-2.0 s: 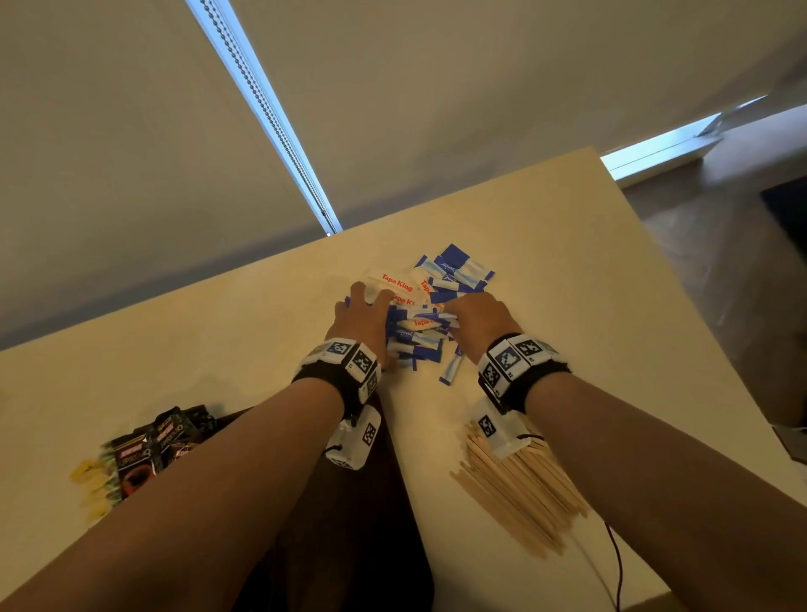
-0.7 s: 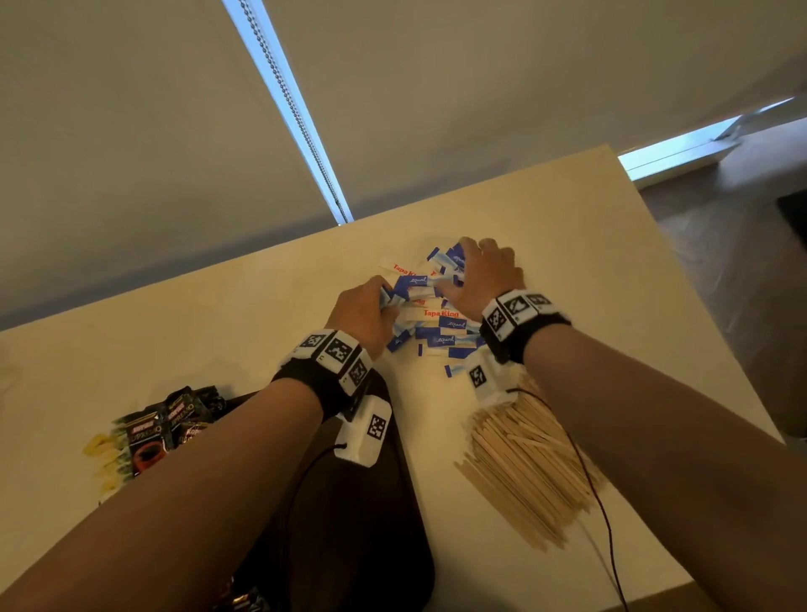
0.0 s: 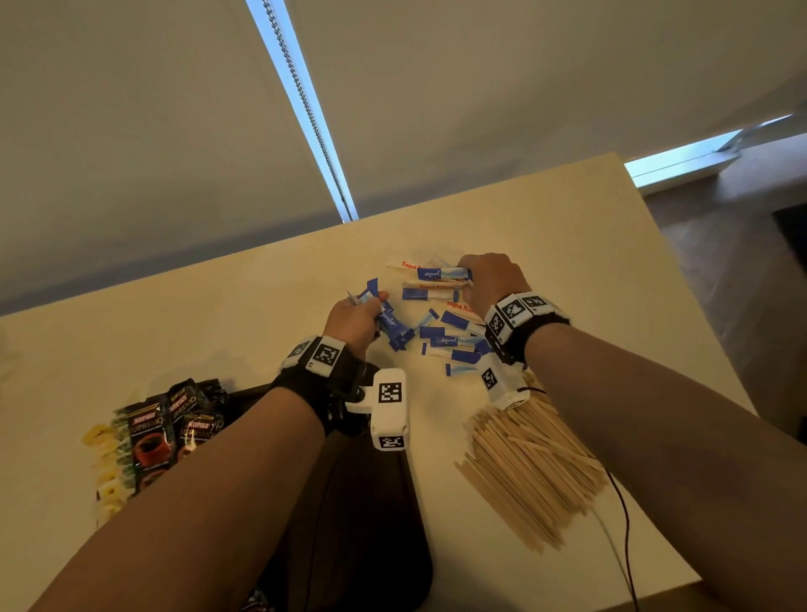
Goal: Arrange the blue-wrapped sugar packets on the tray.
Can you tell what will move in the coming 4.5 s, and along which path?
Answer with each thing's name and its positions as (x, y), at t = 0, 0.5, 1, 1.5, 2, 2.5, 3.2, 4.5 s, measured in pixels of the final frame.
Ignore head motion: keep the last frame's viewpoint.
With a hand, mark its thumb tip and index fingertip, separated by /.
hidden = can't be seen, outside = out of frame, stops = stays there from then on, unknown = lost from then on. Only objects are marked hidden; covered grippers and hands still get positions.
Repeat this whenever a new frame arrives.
bunch of blue and white packets: (385, 315) (366, 315) (356, 312) (373, 311) (368, 304) (356, 307) (243, 383) (179, 462)
blue sugar packet: hidden hidden hidden hidden hidden (434, 303) (382, 329) (218, 397)
left hand: (377, 299)/(390, 294) (365, 305)/(378, 303) (379, 289)/(368, 313) (405, 298)/(397, 314) (389, 292)/(385, 301) (377, 295)/(370, 311) (258, 360)/(247, 392) (200, 461)/(198, 463)
right hand: (465, 289)/(459, 273) (453, 274)/(457, 256) (425, 290)/(428, 272) (389, 338)/(383, 313) (394, 326)/(404, 310) (413, 331)/(419, 328) (396, 381)/(392, 376) (218, 422)/(206, 422)

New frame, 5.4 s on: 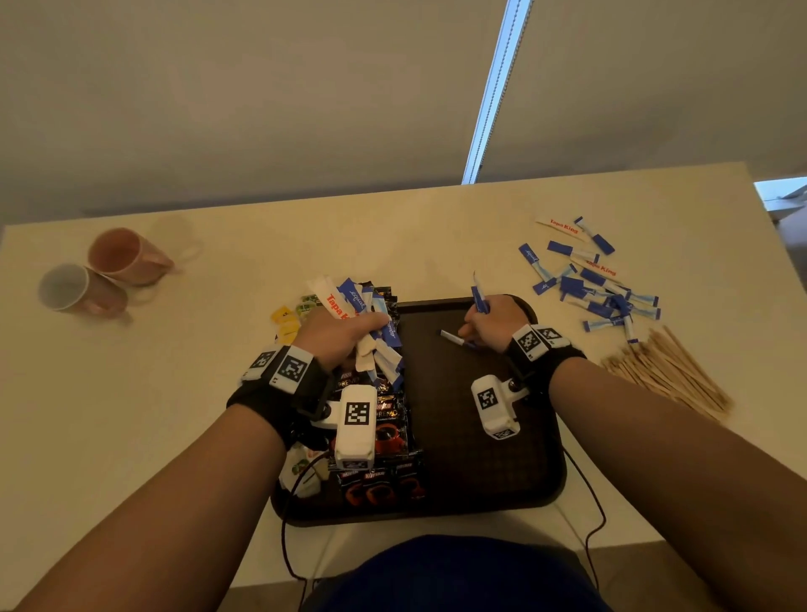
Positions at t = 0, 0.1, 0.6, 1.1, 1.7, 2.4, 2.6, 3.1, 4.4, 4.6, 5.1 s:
bunch of blue and white packets: (364, 323) (368, 323) (367, 331) (358, 331) (349, 332) (350, 329) (356, 330) (356, 330) (348, 334) stops
blue sugar packet: (456, 339) (461, 339) (453, 335) (429, 323) (421, 316) (426, 314) (428, 329) (426, 338) (422, 318) stops
blue sugar packet: (479, 295) (483, 294) (452, 318) (444, 306) (451, 278) (446, 279) (455, 308) (446, 324) (452, 320) (449, 319) (447, 335)
left hand: (384, 317)/(371, 327) (388, 317)/(372, 330) (390, 325)/(378, 333) (380, 325)/(369, 335) (373, 324)/(361, 335) (372, 321)/(355, 335) (378, 324)/(363, 335) (379, 322)/(363, 334) (370, 327)/(356, 339) stops
right hand: (468, 312)/(464, 319) (470, 321)/(469, 326) (446, 340)/(454, 332) (436, 320)/(438, 325) (444, 277)/(434, 299) (432, 299)/(433, 302) (447, 332)/(440, 324) (438, 336)/(444, 335) (443, 327)/(442, 335) (445, 326)/(447, 326) (452, 345)/(449, 332)

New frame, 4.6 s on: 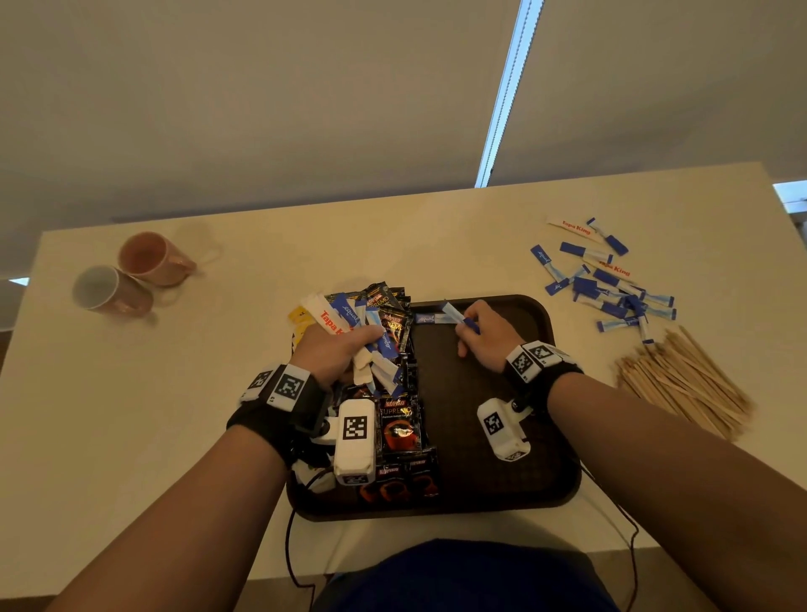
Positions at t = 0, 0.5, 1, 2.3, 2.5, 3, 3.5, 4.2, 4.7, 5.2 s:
bunch of blue and white packets: (357, 333) (360, 333) (359, 330) (355, 327) (356, 327) (364, 328) (354, 334) (351, 326) (363, 326) (375, 320)
blue sugar packet: (462, 318) (459, 334) (464, 322) (432, 328) stops
blue sugar packet: hidden hidden (489, 299) hidden hidden (469, 328) (437, 349) (430, 336) stops
blue sugar packet: hidden hidden hidden hidden hidden hidden hidden hidden (384, 318) (408, 300)
left hand: (380, 327)/(365, 339) (382, 325)/(366, 338) (382, 323)/(368, 334) (378, 323)/(364, 334) (380, 321)/(362, 335) (388, 323)/(377, 331) (377, 329)/(359, 342) (373, 322)/(359, 333) (385, 320)/(381, 323) (400, 307)/(394, 318)
right hand: (457, 325)/(459, 325) (465, 344)/(462, 331) (467, 315)/(469, 315) (442, 328)/(443, 318) (456, 314)/(458, 310) (470, 329)/(460, 322) (441, 344)/(440, 336) (439, 332)/(431, 311) (413, 297)/(419, 304) (416, 319)/(416, 317)

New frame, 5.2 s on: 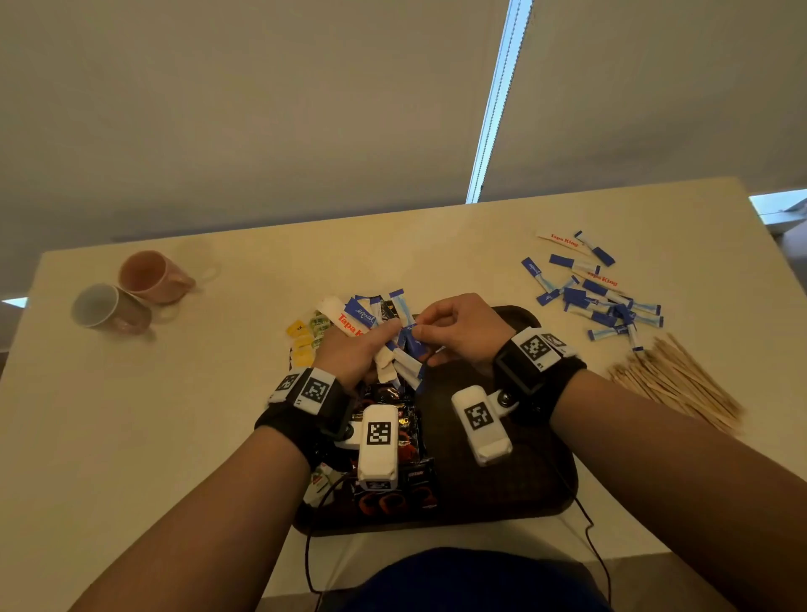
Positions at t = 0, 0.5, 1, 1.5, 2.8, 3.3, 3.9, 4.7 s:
bunch of blue and white packets: (372, 332) (368, 330) (352, 334) (352, 336) (355, 321) (348, 318) (377, 306) (355, 309)
blue sugar packet: (403, 312) (458, 329) (456, 376) (432, 364) hidden hidden hidden (436, 355)
blue sugar packet: hidden hidden hidden hidden (390, 336) (393, 336) (423, 307) (435, 310)
left hand: (396, 318)/(391, 330) (390, 317)/(379, 333) (372, 323)/(361, 336) (371, 324)/(360, 339) (383, 307)/(372, 332) (374, 305)/(364, 334) (404, 296)/(403, 323) (378, 305)/(378, 316)
right hand: (412, 330)/(412, 328) (457, 340)/(458, 333) (467, 367)/(465, 363) (438, 361)/(439, 356) (389, 342)/(395, 347) (402, 344)/(400, 347) (413, 308)/(405, 294) (436, 325)/(439, 316)

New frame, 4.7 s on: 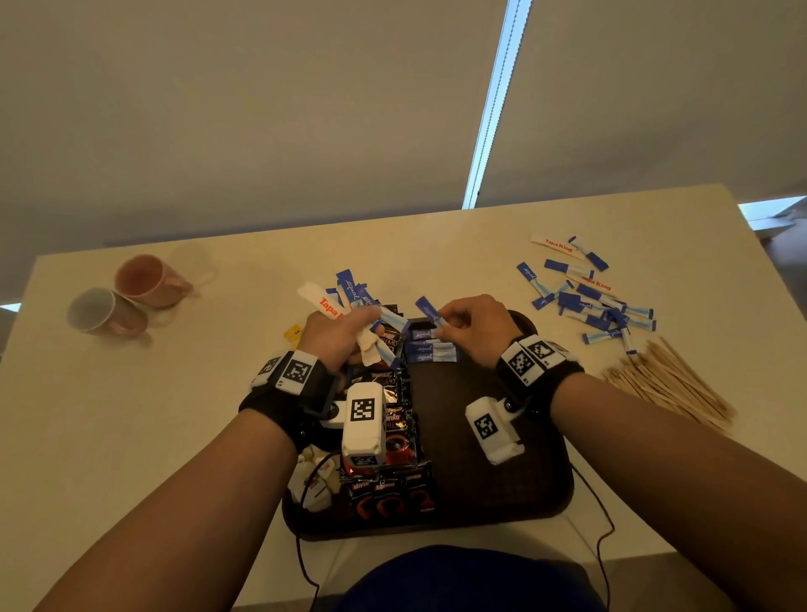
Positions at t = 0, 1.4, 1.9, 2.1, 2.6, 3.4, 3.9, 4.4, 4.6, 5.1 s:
bunch of blue and white packets: (353, 313) (356, 317) (364, 325) (370, 334) (353, 320) (345, 306) (326, 313) (324, 314) (326, 316) (335, 317)
blue sugar packet: (432, 314) (433, 368) stops
blue sugar packet: hidden (370, 302) (363, 291) (356, 309) (388, 269) (389, 298) (441, 378) (443, 387) stops
blue sugar packet: hidden hidden hidden hidden (388, 365) (383, 348) (367, 352) (366, 353) (368, 356) (375, 361)
white Tapa King packet: hidden hidden hidden hidden (359, 315) (351, 302) (334, 309) (332, 310) (335, 312) (345, 314)
left hand: (376, 309)/(376, 320) (381, 312)/(377, 324) (399, 326)/(397, 319) (403, 337)/(397, 325) (385, 313)/(384, 320) (381, 298)/(376, 318) (363, 304)/(361, 318) (361, 306)/(360, 320) (362, 306)/(362, 318) (373, 309)/(368, 320)
right hand: (433, 329)/(437, 320) (388, 314)/(390, 327) (385, 303)/(386, 299) (379, 317)/(381, 309) (403, 289)/(409, 295) (416, 303)/(414, 299) (451, 367)/(453, 361) (451, 371)/(458, 364) (444, 384)/(441, 368) (427, 345)/(431, 344)

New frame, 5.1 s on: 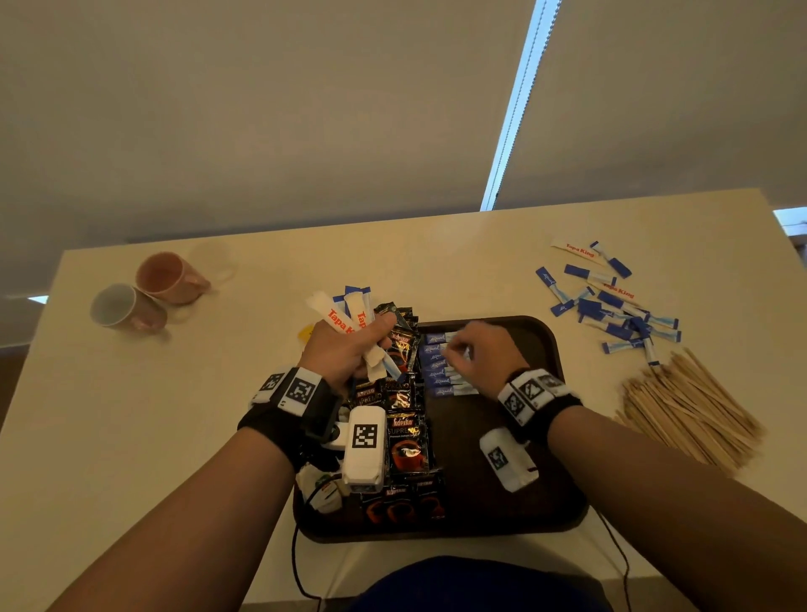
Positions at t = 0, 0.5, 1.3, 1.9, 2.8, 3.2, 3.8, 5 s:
bunch of blue and white packets: (351, 321) (381, 330) (352, 315) (354, 322) (357, 319) (338, 315) (351, 321) (346, 333)
blue sugar packet: hidden (419, 306) (463, 344) (472, 409) (453, 403) stops
blue sugar packet: (390, 366) (425, 385) (408, 358) (407, 365) (416, 358) (437, 366) (445, 408) (449, 408)
white Tapa King packet: (361, 318) (402, 333) (380, 314) (382, 320) (385, 314) (365, 307) (379, 316) (478, 434)
left hand: (388, 313)/(383, 324) (424, 337)/(425, 340) (382, 320)/(395, 322) (382, 326)/(394, 327) (388, 318)/(398, 319) (370, 312)/(381, 315) (383, 322)/(391, 325) (392, 317)/(385, 351)
right hand: (442, 351)/(446, 349) (404, 305)/(397, 315) (464, 340)/(462, 332) (472, 409)/(464, 402) (428, 320)/(429, 352) (439, 367)/(440, 365) (459, 404)/(464, 396) (468, 429)/(470, 429)

